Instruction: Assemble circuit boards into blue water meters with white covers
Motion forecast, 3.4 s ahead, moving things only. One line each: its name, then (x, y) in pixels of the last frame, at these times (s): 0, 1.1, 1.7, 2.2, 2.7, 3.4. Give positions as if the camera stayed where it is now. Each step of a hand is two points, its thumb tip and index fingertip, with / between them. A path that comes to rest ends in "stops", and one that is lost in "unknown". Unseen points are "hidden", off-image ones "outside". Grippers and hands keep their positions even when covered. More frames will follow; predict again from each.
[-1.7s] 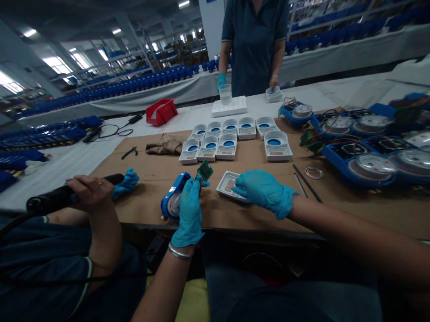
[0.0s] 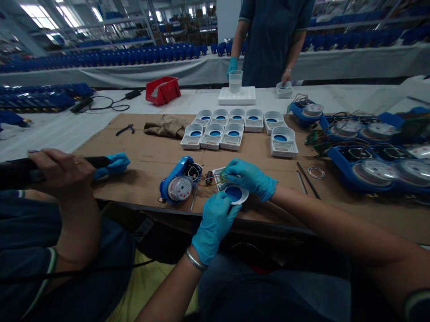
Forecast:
thin black rod tool: (308, 180) (308, 180) (329, 198) (310, 176) (281, 152) (259, 149)
left hand: (239, 204)/(234, 202) (221, 184)/(218, 168) (220, 177)/(219, 179) stops
right hand: (227, 176)/(227, 177) (228, 177)/(227, 176) (306, 180)/(310, 178) (300, 159)/(290, 157) (241, 159)/(234, 163) (238, 166)/(235, 169)

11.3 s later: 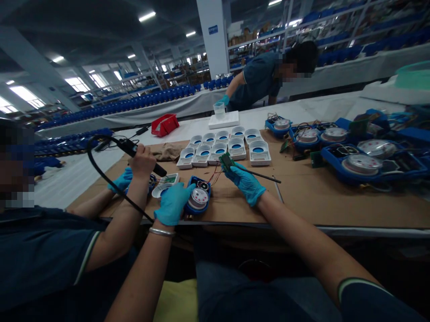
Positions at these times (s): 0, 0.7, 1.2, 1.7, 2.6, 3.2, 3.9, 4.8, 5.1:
blue water meter: (198, 196) (190, 191) stops
green circuit board: (226, 162) (224, 163) (220, 163) (220, 164) (225, 168) (223, 170) stops
left hand: (197, 184)/(192, 184) (225, 172)/(225, 172) (219, 171)/(220, 171) (218, 172)/(219, 171) (220, 177)/(217, 176) (218, 183)/(216, 181) (217, 186)/(215, 186) (215, 182)/(211, 181) (215, 177)/(210, 169)

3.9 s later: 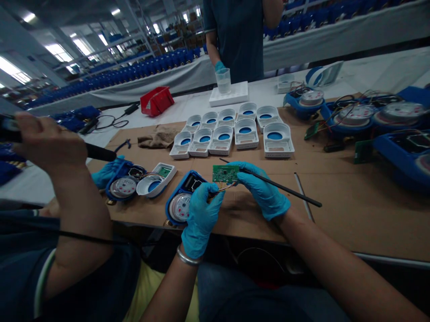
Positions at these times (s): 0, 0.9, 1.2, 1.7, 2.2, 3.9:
left hand: (220, 192)/(217, 191) (217, 188)/(212, 185) (217, 181)/(209, 168) (221, 182)/(220, 172) (220, 185)/(219, 176) (220, 188)/(209, 171)

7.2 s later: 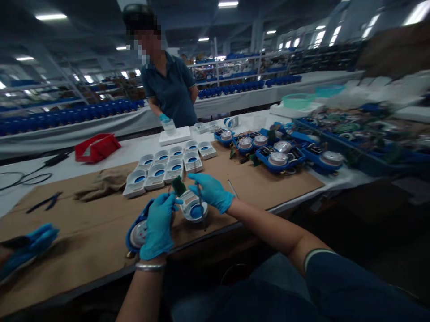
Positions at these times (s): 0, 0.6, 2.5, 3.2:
thin black rod tool: (201, 202) (193, 198) hidden (213, 175)
right hand: (190, 189)/(189, 180) (184, 194)/(186, 195) unknown

